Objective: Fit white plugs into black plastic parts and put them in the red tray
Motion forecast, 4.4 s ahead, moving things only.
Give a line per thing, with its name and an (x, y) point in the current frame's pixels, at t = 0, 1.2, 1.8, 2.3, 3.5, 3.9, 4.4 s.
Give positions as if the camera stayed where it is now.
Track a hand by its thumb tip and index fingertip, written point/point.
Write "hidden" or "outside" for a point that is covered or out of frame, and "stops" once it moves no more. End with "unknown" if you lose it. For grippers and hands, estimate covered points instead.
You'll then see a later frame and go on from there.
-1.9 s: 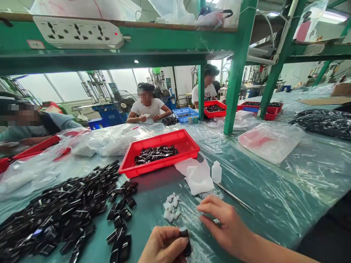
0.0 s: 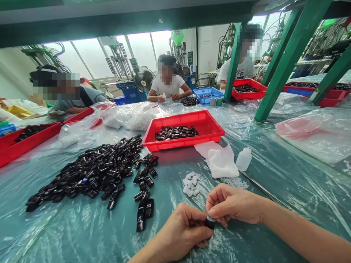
black plastic part: (210, 223) (206, 219) (204, 216) (202, 222) hidden hidden (144, 202)
black plastic part: (149, 207) (149, 207) (149, 207) (149, 207) hidden hidden (203, 208)
small white plug: (211, 218) (204, 206) hidden hidden hidden hidden hidden
left hand: (215, 234)/(225, 232) (212, 219)/(211, 230) (203, 202)/(206, 222) (207, 212)/(204, 226) unknown
right hand: (210, 217)/(213, 218) (203, 200)/(204, 207) (209, 232)/(196, 206) (204, 238)/(194, 212) (207, 225)/(195, 214) (206, 221)/(195, 210) (207, 229)/(208, 230)

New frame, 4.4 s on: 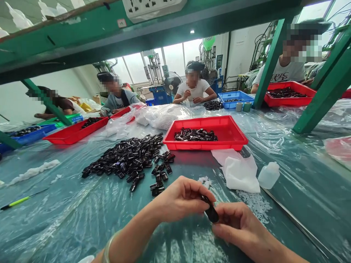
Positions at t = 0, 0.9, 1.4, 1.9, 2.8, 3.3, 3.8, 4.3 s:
black plastic part: (210, 210) (210, 208) (205, 194) (213, 209) (217, 211) (219, 214) stops
small white squeeze bottle: (269, 176) (269, 176) (269, 176) (265, 173) (229, 182) (228, 183) (231, 184) (232, 184)
left hand: (213, 210)/(218, 206) (217, 207)/(219, 215) (211, 190)/(214, 199) (223, 209)/(221, 209) (226, 218)/(228, 227) (227, 223)/(230, 235) stops
right hand: (212, 232)/(213, 235) (208, 227)/(214, 243) (227, 200)/(225, 199) (258, 176)/(257, 170) (242, 181)/(222, 178) (239, 184)/(221, 183) (241, 184)/(224, 184) (242, 187)/(224, 187)

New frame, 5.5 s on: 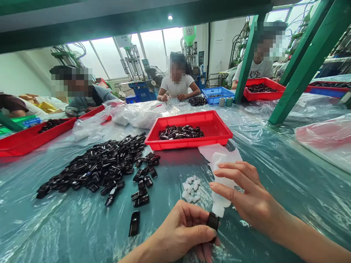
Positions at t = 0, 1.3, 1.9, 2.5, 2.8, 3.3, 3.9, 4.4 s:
black plastic part: (212, 226) (215, 230) (210, 223) (205, 216) (204, 210) (203, 210) (201, 212) (206, 217)
small white squeeze bottle: (222, 186) (220, 186) (221, 183) (250, 151) stops
left hand: (219, 232)/(222, 242) (222, 237)/(224, 245) (219, 227)/(220, 238) (215, 222)/(217, 217) (209, 207)/(214, 216) (204, 199)/(211, 213) (208, 205)/(207, 221) (211, 216)/(203, 229)
right hand: (229, 184)/(214, 189) (229, 184)/(213, 189) (233, 181)/(214, 183) (244, 148)/(246, 151) (247, 147)/(254, 141) (230, 166)/(229, 167) (201, 184)/(197, 188) (201, 184)/(200, 193)

